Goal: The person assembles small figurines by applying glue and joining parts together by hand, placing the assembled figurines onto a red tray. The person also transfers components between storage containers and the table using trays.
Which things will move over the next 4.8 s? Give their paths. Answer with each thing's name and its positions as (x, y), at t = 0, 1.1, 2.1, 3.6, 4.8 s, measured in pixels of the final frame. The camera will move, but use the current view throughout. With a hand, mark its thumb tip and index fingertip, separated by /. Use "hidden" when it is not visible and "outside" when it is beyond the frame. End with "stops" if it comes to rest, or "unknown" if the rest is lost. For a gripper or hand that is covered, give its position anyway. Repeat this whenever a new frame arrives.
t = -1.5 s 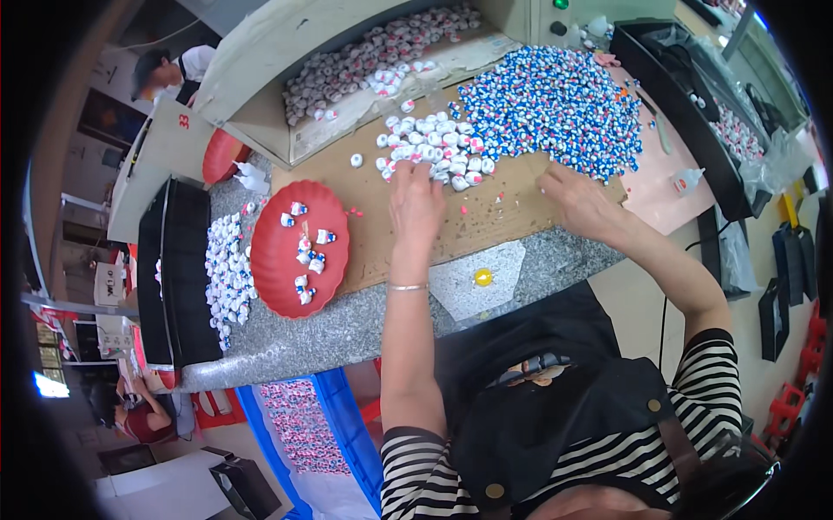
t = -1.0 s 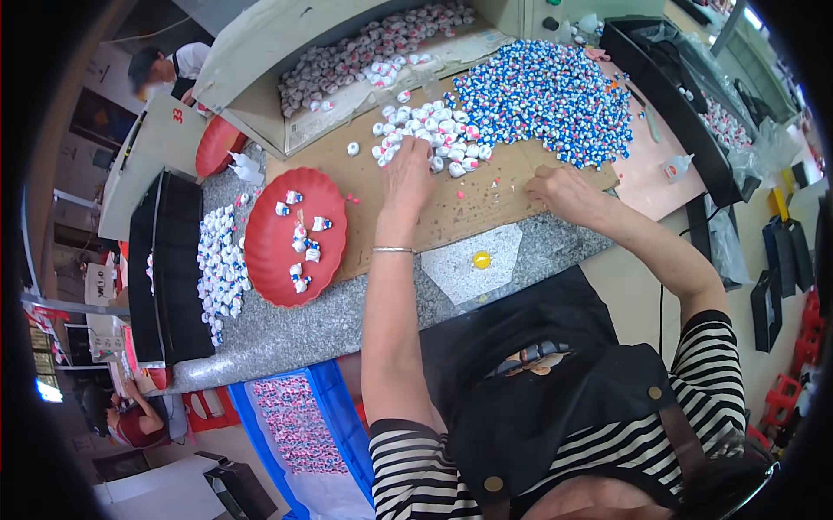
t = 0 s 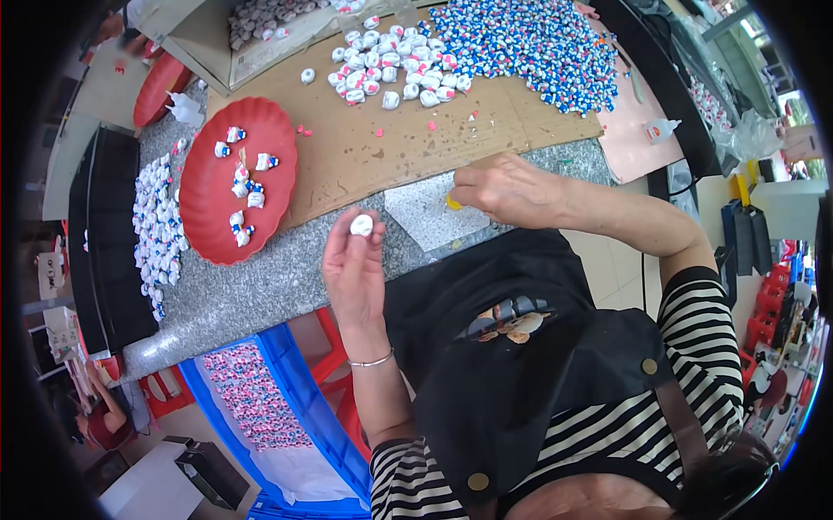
white figurine head: (362, 225) (460, 219) hidden hidden hidden
left hand: (355, 234)/(352, 212) (464, 223)/(474, 201) (308, 160)/(293, 150) (444, 231)/(429, 211) (248, 221)/(228, 210)
right hand: (485, 202)/(466, 199) (486, 221)/(475, 211) (559, 125)/(554, 119) (470, 201)/(464, 194) (543, 115)/(540, 108)

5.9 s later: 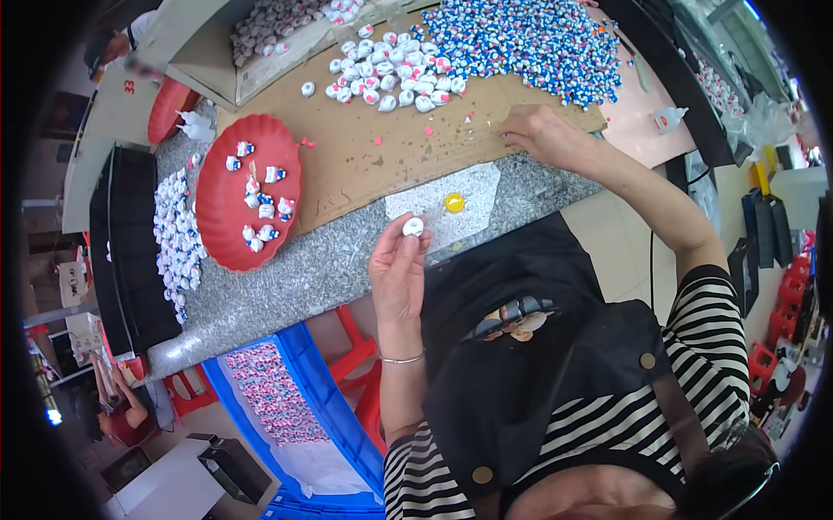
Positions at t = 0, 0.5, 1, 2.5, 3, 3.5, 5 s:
white figurine head: (413, 227) (410, 234) (441, 218) (285, 207) stops
blue figurine body: (504, 135) (483, 165) (457, 202) hidden hidden hidden hidden
white figurine head: hidden hidden hidden hidden (410, 203) (412, 237) (407, 212)
blue figurine body: hidden hidden hidden hidden hidden (471, 197) (416, 204)
left hand: (411, 238)/(406, 216) (417, 246)/(400, 221) (448, 230)/(433, 208) (432, 112)/(417, 102) (405, 211)/(402, 187) (414, 248)/(405, 221) (409, 220)/(409, 199)
right hand: (510, 141)/(507, 133) (472, 206)/(455, 202) (467, 203)/(463, 201) (539, 122)/(532, 111) (516, 145)/(511, 138) (486, 194)/(476, 185) (487, 181)/(477, 170)

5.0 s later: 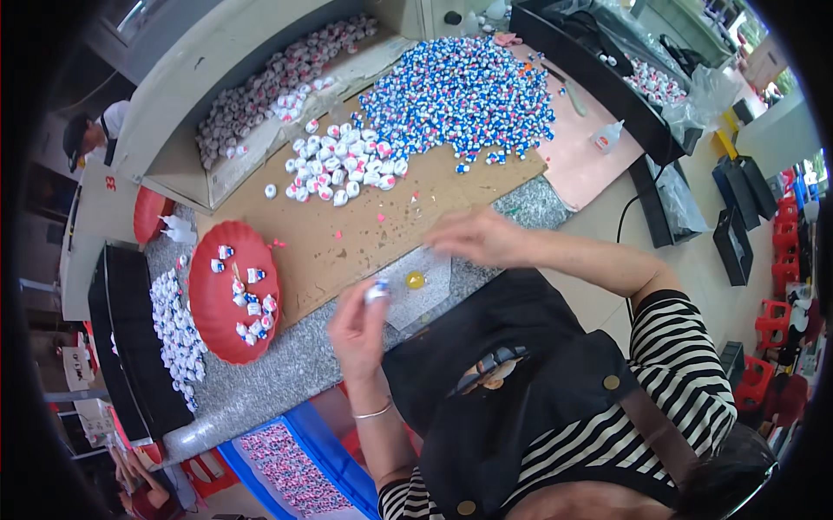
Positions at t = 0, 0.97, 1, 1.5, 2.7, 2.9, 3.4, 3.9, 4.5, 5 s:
white figurine head: hidden (350, 232) (351, 245) (376, 317) (399, 297) (420, 293) (419, 296) (271, 302) hidden hidden
blue figurine body: hidden (464, 190) (465, 189) (457, 196) (418, 274) (421, 281) (429, 291) (272, 314) hidden hidden
white figurine head: hidden hidden hidden hidden hidden hidden hidden hidden (349, 246) (369, 324)
blue figurine body: hidden hidden hidden hidden hidden hidden hidden hidden (458, 198) (438, 233)
left hand: (378, 300)/(374, 282) (349, 241)/(342, 220) (354, 256)/(346, 232) (379, 328)/(365, 306) (411, 305)/(391, 289) (421, 301)/(406, 282) (421, 303)/(425, 282) (273, 293)/(257, 283) (352, 257)/(343, 228) (375, 332)/(356, 311)
right hand: (442, 251)/(431, 243) (469, 192)/(466, 185) (471, 192)/(470, 185) (471, 194)/(464, 189) (426, 274)/(423, 270) (429, 281)/(423, 284) (440, 299)/(430, 293) (496, 170)/(494, 161) (463, 204)/(456, 197) (441, 274)/(420, 273)

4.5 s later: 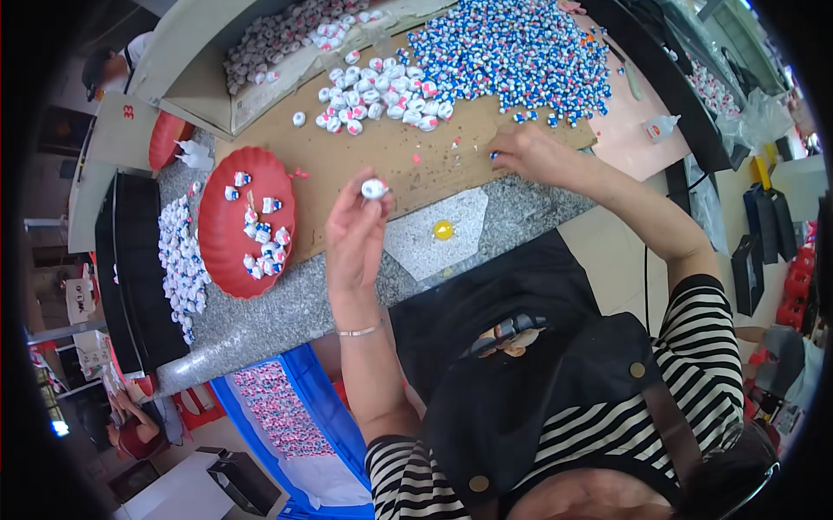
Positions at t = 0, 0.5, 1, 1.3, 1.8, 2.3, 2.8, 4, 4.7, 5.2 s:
white figurine head: (374, 190) (383, 275) (413, 254) (444, 248) (446, 253) (275, 249) hidden hidden hidden hidden
blue figurine body: (495, 156) (469, 189) (440, 229) (450, 236) (454, 249) (277, 262) hidden hidden hidden hidden
white figurine head: hidden hidden hidden hidden hidden hidden (353, 134) (429, 248) (394, 244) hidden
blue figurine body: hidden hidden hidden hidden hidden hidden (524, 132) (443, 230) (406, 239) hidden
left hand: (376, 203)/(370, 170) (389, 285)/(371, 260) (424, 263)/(407, 245) (448, 254)/(437, 234) (449, 259)/(460, 237) (281, 247)/(259, 229) (359, 136)/(348, 125) (437, 258)/(420, 240) (395, 251)/(395, 233) (293, 216)/(282, 205)
right hand: (499, 163)/(493, 155) (468, 233)/(445, 228) (457, 232)/(444, 225) (457, 243)/(448, 236) (465, 257)/(452, 247) (552, 132)/(543, 122) (532, 136)/(534, 138) (455, 234)/(450, 226) (475, 221)/(466, 210) (516, 127)/(510, 120)

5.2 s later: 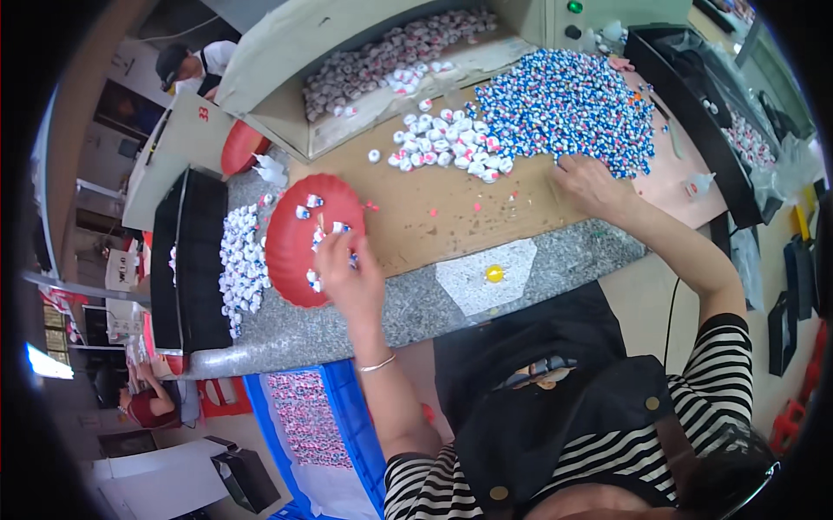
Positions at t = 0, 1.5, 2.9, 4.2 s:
white figurine head: hidden (513, 235) (483, 273) (495, 293)
left hand: (363, 241)/(355, 230) (505, 260)/(501, 236) (479, 293)/(469, 270) (495, 302)/(500, 280)
right hand: (568, 183)/(563, 177) (571, 187)/(569, 182) (560, 199)/(563, 192) (508, 292)/(496, 288)

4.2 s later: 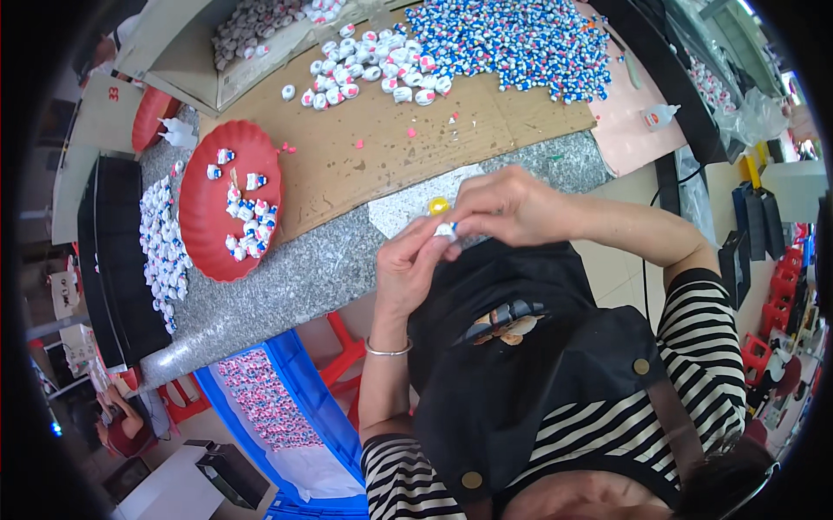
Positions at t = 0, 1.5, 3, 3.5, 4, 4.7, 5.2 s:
white figurine head: (444, 231) (204, 204) stops
blue figurine body: (454, 227) (211, 199) stops
white figurine head: hidden (417, 142) (442, 227) (288, 230) hidden hidden hidden
blue figurine body: hidden hidden (452, 222) (293, 218) hidden hidden hidden
white figurine head: hidden hidden hidden hidden hidden (399, 211) (377, 246)
left hand: (447, 242)/(451, 215) (428, 151)/(422, 133) (445, 234)/(451, 209) (294, 235)/(285, 217) (430, 107)/(425, 96) (396, 223)/(393, 198) (385, 256)/(364, 232)
right hand: (464, 228)/(449, 223) (521, 123)/(517, 118) (462, 226)/(450, 219) (512, 121)/(503, 113) (527, 108)/(521, 99) (517, 122)/(516, 114) (469, 215)/(454, 210)

